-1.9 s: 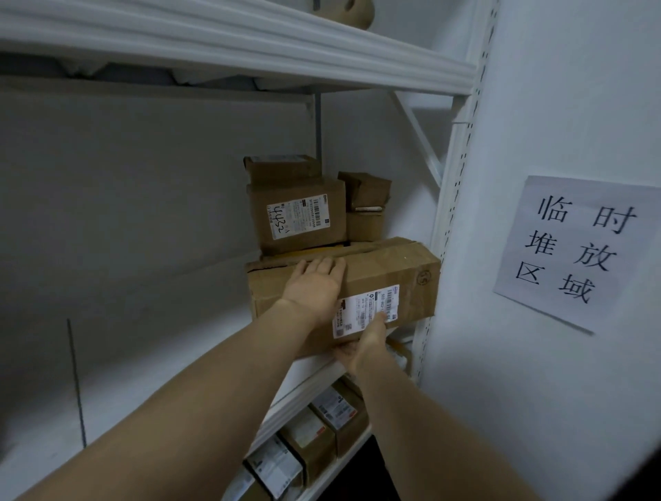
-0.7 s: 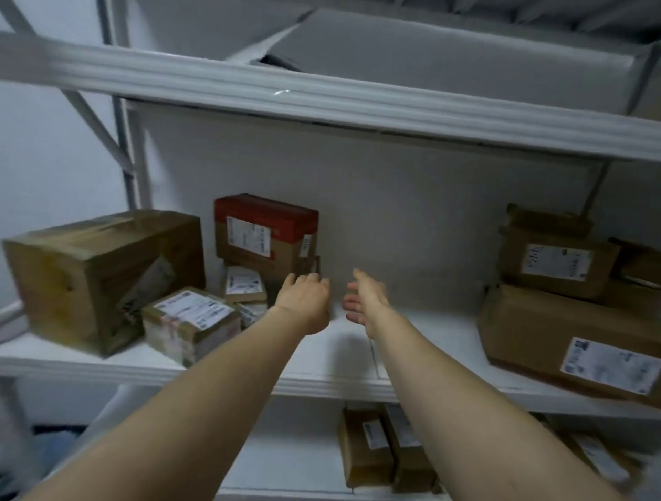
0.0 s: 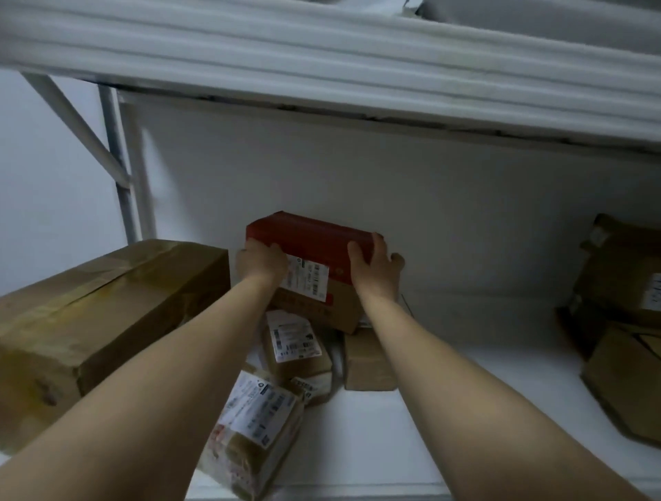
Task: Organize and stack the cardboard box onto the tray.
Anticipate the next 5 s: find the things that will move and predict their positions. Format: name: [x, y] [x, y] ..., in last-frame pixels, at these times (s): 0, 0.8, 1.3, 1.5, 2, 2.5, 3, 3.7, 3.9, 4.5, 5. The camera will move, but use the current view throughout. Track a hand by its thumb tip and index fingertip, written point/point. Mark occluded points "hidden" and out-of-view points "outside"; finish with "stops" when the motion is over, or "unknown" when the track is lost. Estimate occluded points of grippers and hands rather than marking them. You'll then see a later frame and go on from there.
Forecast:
red and brown cardboard box: [313, 271] [338, 271] [524, 334] [592, 390] [596, 437] outside outside [602, 486] outside outside outside
left hand: [270, 243]/[267, 251] [280, 228]/[270, 231] [434, 264]/[416, 269] [484, 307]/[460, 311] [475, 396]/[432, 359] [436, 422]/[450, 443] [477, 428]/[443, 424] [460, 382]/[467, 397] [520, 386]/[474, 349] [533, 393]/[500, 362] [544, 379]/[523, 377]
right hand: [353, 240]/[378, 231] [394, 252]/[389, 263] [612, 314]/[578, 319] outside/[645, 368] outside outside outside outside/[654, 492] outside/[651, 500] outside outside

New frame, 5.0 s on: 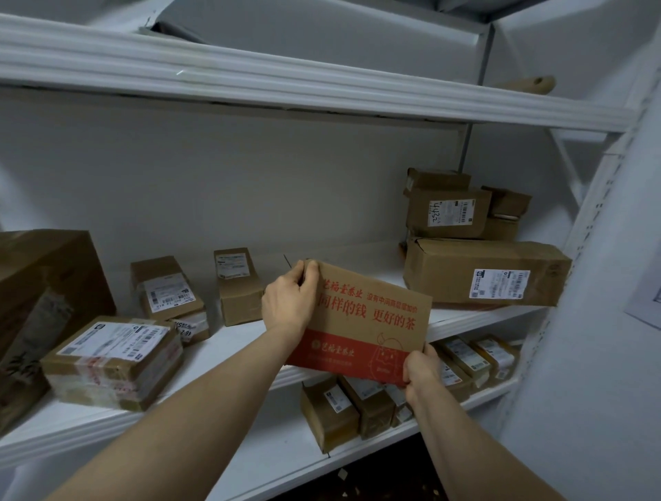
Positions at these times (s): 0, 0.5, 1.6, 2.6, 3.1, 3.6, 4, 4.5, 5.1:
red and brown cardboard box: [359, 323] [367, 303] [340, 278] [337, 233] [334, 279] [332, 291] [328, 273] [334, 283] [328, 264]
left hand: [310, 257]/[313, 265] [318, 260]/[313, 237] [338, 257]/[330, 271] [332, 231]/[329, 224] [320, 285]/[328, 296] [334, 296]/[335, 303] [331, 305]/[343, 305] [287, 268]/[279, 274] [287, 274]/[292, 276]
right hand: [411, 369]/[409, 341] [407, 363]/[413, 326] [372, 301]/[409, 301] [378, 242]/[370, 252] [375, 263]/[389, 264] [363, 275]/[388, 308] [349, 259]/[379, 261] [361, 310]/[407, 267] [371, 312]/[397, 270]

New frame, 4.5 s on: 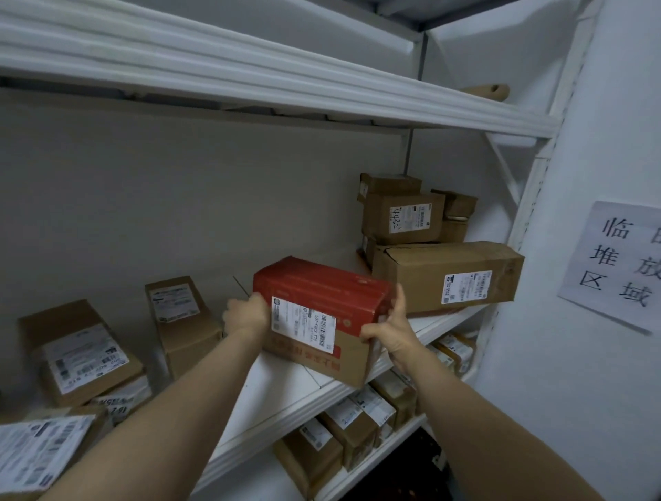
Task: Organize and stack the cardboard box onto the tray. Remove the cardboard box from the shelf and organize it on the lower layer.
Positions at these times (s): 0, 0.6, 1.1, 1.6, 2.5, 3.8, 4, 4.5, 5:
red and brown cardboard box: [320, 318] [310, 297] [341, 217] [417, 198] [421, 221] [422, 215] stops
left hand: [251, 301]/[239, 308] [252, 308]/[256, 309] [289, 236]/[284, 229] [380, 211]/[363, 201] [404, 227]/[378, 211] [249, 290]/[228, 280] [214, 313]/[194, 307] [129, 343]/[123, 337] [124, 344]/[122, 337]
right hand: [350, 343]/[388, 284] [358, 341]/[378, 289] [398, 258]/[415, 213] [457, 219]/[479, 207] [453, 224]/[477, 210] [277, 304]/[273, 286] [233, 326]/[238, 307] [161, 349]/[193, 311] [171, 331]/[193, 315]

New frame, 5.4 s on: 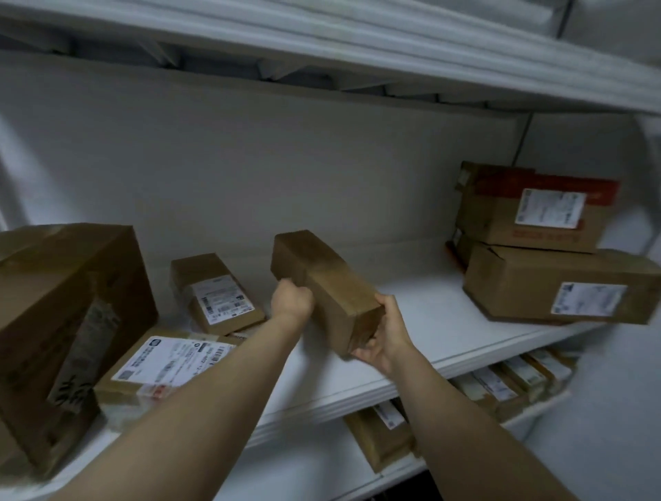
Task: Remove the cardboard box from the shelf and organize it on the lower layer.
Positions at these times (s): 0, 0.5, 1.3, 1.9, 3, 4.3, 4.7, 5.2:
narrow brown cardboard box: [325, 291] [366, 292] [427, 390] [443, 362] [424, 334] [558, 378] [573, 396] [592, 423]
left hand: [299, 295]/[295, 286] [373, 287]/[376, 300] [478, 476]/[433, 390] [469, 392]/[435, 368] [484, 333]/[448, 339] [622, 375]/[624, 408] [660, 465]/[644, 448] outside/[635, 455]
right hand: [368, 295]/[352, 305] [404, 364]/[419, 320] [484, 482]/[460, 393] [482, 416]/[499, 356] [487, 425]/[491, 362] [658, 463]/[659, 398] outside/[655, 445] outside

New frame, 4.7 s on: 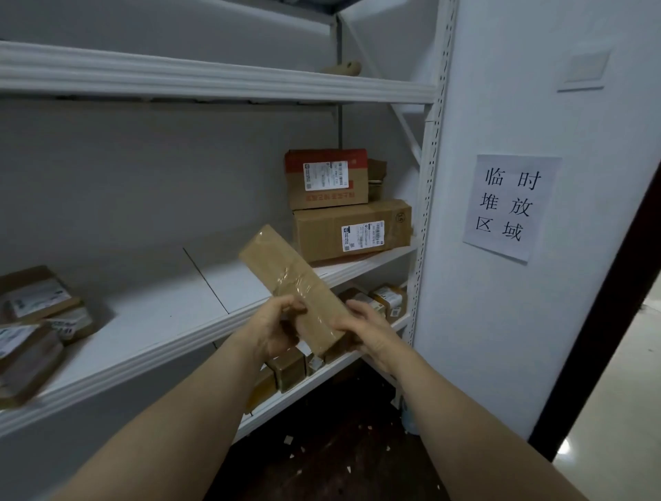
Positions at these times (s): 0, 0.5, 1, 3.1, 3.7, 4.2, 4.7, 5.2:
narrow brown cardboard box: [297, 291] [311, 306] [334, 391] [206, 392] [196, 401] stops
small box with red and white tape: [26, 362] [26, 362] [26, 362] [26, 362] [26, 362] [26, 362] [7, 369] [62, 329]
left hand: [308, 308]/[310, 304] [322, 325]/[321, 313] [341, 404]/[335, 407] [200, 420]/[198, 403] [186, 394]/[188, 382] outside outside outside
right hand: [324, 321]/[340, 306] [341, 318]/[345, 326] [340, 386]/[348, 398] [220, 419]/[224, 409] [200, 382]/[194, 388] [67, 374]/[79, 355] outside/[24, 322] [30, 322]/[70, 321]

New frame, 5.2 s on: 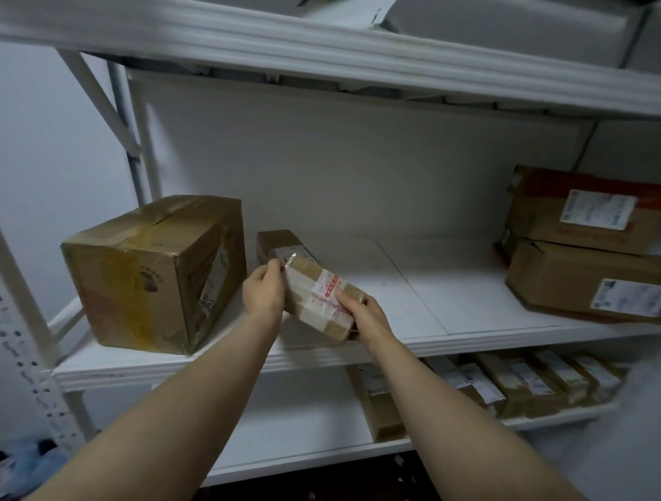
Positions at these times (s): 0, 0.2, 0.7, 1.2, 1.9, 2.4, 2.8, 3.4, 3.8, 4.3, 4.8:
small box with red and white tape: [321, 297] [354, 293] [408, 310] [413, 318] [431, 305] [416, 307] [418, 301] [434, 299] [423, 300] [477, 349] [453, 390]
left hand: [276, 263]/[290, 272] [314, 266]/[325, 275] [364, 278]/[372, 285] [395, 333]/[383, 317] [403, 342]/[393, 272] [413, 332]/[377, 284] [425, 340]/[384, 264] [448, 322]/[391, 248] [404, 271]/[406, 304] [462, 316]/[454, 336] [452, 408]/[449, 408]
right hand: [330, 292]/[341, 297] [381, 283]/[376, 289] [452, 302]/[426, 311] [456, 311]/[436, 309] [456, 297]/[443, 306] [459, 293]/[439, 299] [451, 295]/[437, 305] [480, 312]/[439, 319] [469, 341]/[475, 300] [513, 340]/[503, 346] [454, 407]/[450, 401]

